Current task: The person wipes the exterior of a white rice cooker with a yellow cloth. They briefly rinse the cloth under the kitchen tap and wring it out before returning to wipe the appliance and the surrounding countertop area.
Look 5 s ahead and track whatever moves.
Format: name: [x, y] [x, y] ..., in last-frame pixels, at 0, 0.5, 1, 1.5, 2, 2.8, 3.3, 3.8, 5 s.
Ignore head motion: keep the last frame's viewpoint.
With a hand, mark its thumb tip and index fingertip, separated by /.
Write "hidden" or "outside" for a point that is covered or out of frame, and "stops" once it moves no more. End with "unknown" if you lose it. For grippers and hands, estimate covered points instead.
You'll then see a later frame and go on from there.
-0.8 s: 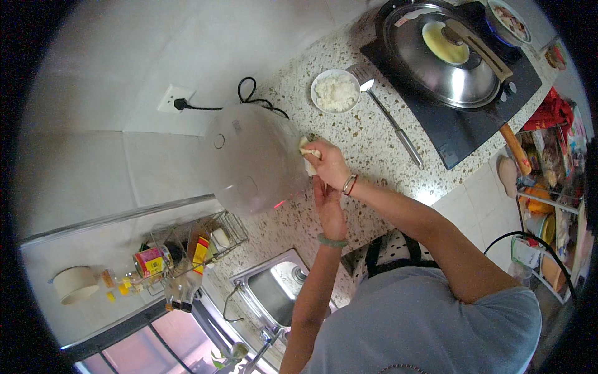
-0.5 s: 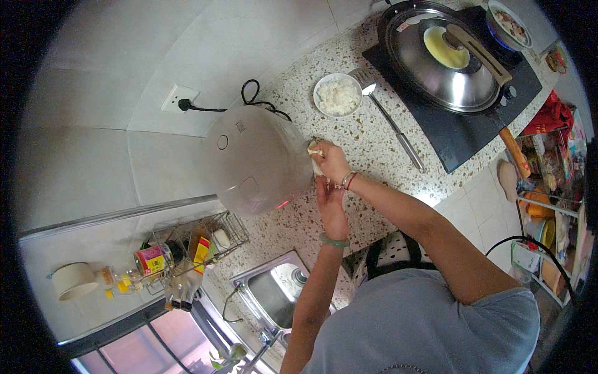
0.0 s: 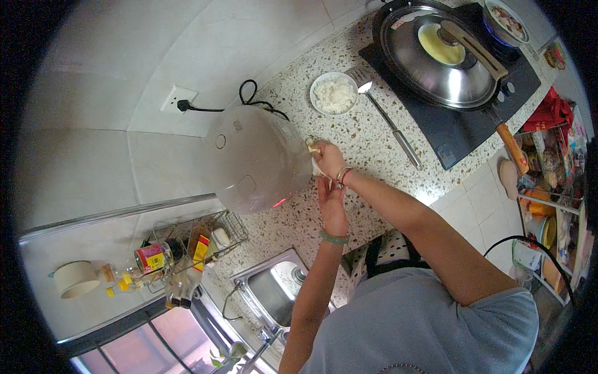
pale yellow cloth: [313, 155] [310, 164] [314, 164] [318, 167] [312, 166] [307, 173] [309, 174] [310, 181] [325, 179]
left hand: [337, 186]/[323, 175] [329, 195]/[314, 184] [332, 195]/[318, 184] [334, 194]/[323, 181] [331, 196]/[315, 181] [327, 196]/[313, 183] [327, 197]/[316, 182] [327, 198]/[316, 185] [327, 199]/[324, 191]
right hand: [313, 152]/[311, 147] [309, 165]/[312, 160] [313, 166]/[314, 159] [317, 169]/[317, 164] [311, 170]/[312, 164] [309, 177]/[308, 174] [312, 177]/[309, 174] [312, 183]/[313, 175] [321, 173]/[323, 169]

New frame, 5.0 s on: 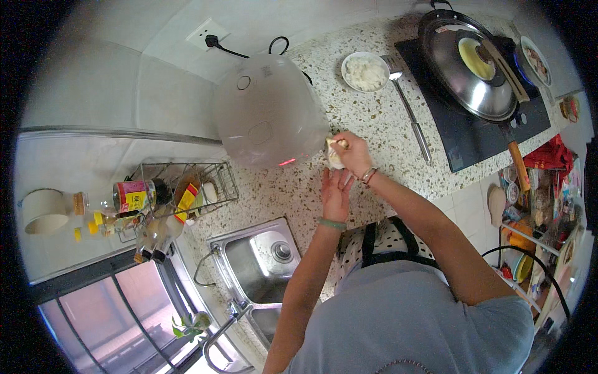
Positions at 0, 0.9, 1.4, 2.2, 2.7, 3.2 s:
pale yellow cloth: [335, 152] [329, 131] [329, 136] [344, 144] [305, 104] [307, 179]
left hand: [333, 173]/[330, 166] [340, 157]/[336, 149] [340, 157]/[336, 151] [335, 162]/[337, 154] [332, 148]/[338, 136] [335, 183]/[335, 172]
right hand: [333, 145]/[335, 142] [329, 123]/[331, 121] [327, 125]/[329, 124] [340, 135]/[341, 133] [305, 105]/[304, 95] [311, 182]/[306, 178]

